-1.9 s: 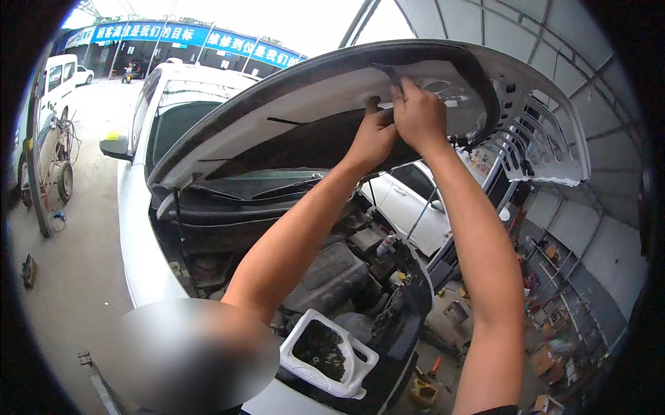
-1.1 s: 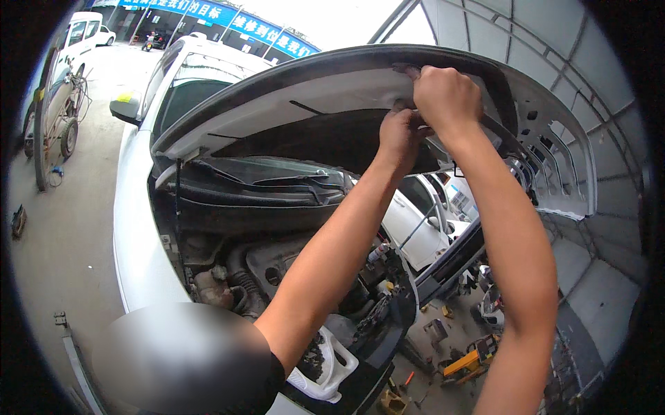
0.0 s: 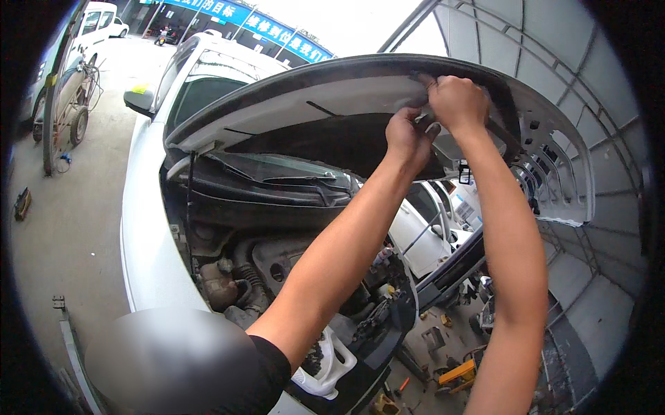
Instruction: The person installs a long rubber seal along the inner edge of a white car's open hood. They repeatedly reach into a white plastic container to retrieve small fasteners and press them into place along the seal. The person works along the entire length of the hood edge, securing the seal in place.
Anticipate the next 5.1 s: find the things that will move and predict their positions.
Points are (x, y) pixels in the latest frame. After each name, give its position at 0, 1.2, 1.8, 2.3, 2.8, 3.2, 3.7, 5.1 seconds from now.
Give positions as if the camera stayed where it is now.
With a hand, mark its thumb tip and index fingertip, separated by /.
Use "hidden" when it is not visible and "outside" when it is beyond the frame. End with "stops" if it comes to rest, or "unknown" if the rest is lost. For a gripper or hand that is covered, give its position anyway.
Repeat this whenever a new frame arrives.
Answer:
flat metal pry tool: (426, 80) (458, 131) (462, 248) (451, 307) (437, 355) (413, 384) (405, 396) (394, 384)
white car hood: (364, 119) (383, 122) (428, 132) (417, 125) (411, 120) (412, 123) (405, 115) (412, 138)
left hand: (416, 109)/(421, 99) (405, 109)/(411, 101) (500, 86)/(498, 97) (480, 70)/(473, 76) (469, 57)/(453, 62) (472, 64)/(465, 71) (474, 79)/(470, 83) (502, 97)/(486, 93)
right hand: (432, 80)/(439, 90) (449, 128)/(464, 142) (458, 249)/(464, 258) (450, 309)/(453, 313) (433, 358)/(435, 360) (411, 386)/(411, 390) (405, 396)/(400, 394) (395, 384)/(390, 386)

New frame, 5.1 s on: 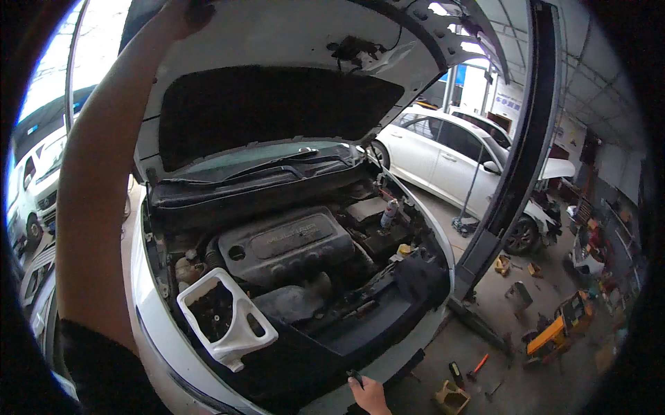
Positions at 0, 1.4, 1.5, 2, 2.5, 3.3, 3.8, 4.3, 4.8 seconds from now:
white cut-open plastic jug: (226, 317) (226, 317) (226, 317) (226, 317) (226, 317) (225, 331) (301, 395) outside outside
flat metal pry tool: (355, 378) (222, 359) (231, 359) (218, 374) (229, 350) (227, 325) (305, 399) outside outside
white car hood: (291, 73) (254, 82) stops
left hand: outside (235, 392)/(242, 401) (242, 400)/(249, 406) (213, 385)/(224, 384) (226, 358)/(231, 360) (248, 375)/(235, 360) outside outside outside
right hand: (352, 378)/(354, 380) (224, 374)/(223, 374) (232, 372)/(229, 371) (224, 394)/(226, 392) (240, 372)/(237, 372) (240, 333)/(243, 327) outside outside outside

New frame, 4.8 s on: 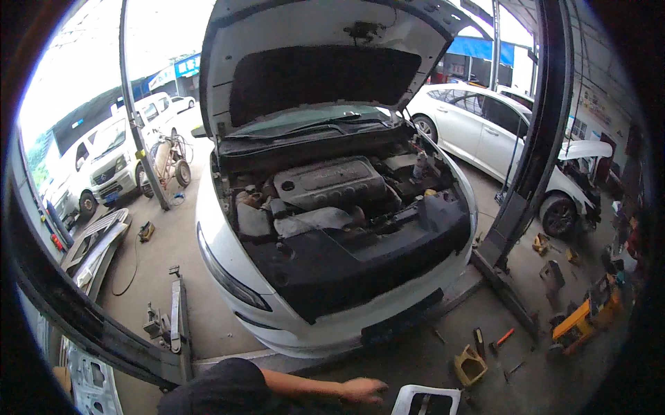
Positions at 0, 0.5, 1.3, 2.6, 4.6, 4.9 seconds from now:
white cut-open plastic jug: (427, 403) outside outside (543, 390) hidden hidden
flat metal pry tool: (424, 406) outside outside hidden hidden hidden
left hand: (381, 401)/(386, 390) (363, 365)/(365, 358) (380, 385)/(377, 377) (516, 368)/(511, 372) (370, 327)/(362, 327) outside
right hand: outside outside outside (501, 379)/(506, 371) (388, 310)/(369, 294) (323, 383)/(312, 378)

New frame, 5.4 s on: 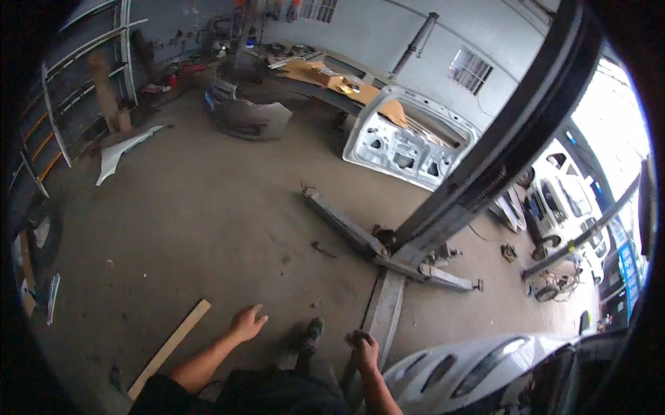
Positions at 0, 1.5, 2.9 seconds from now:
packaged Jeep emblem: hidden (267, 92) (312, 62)
left hand: (266, 317)/(260, 304) (277, 87)/(276, 89) (312, 66)/(310, 62)
right hand: (361, 336)/(355, 333) (290, 60)/(286, 64) (325, 80)/(329, 82)

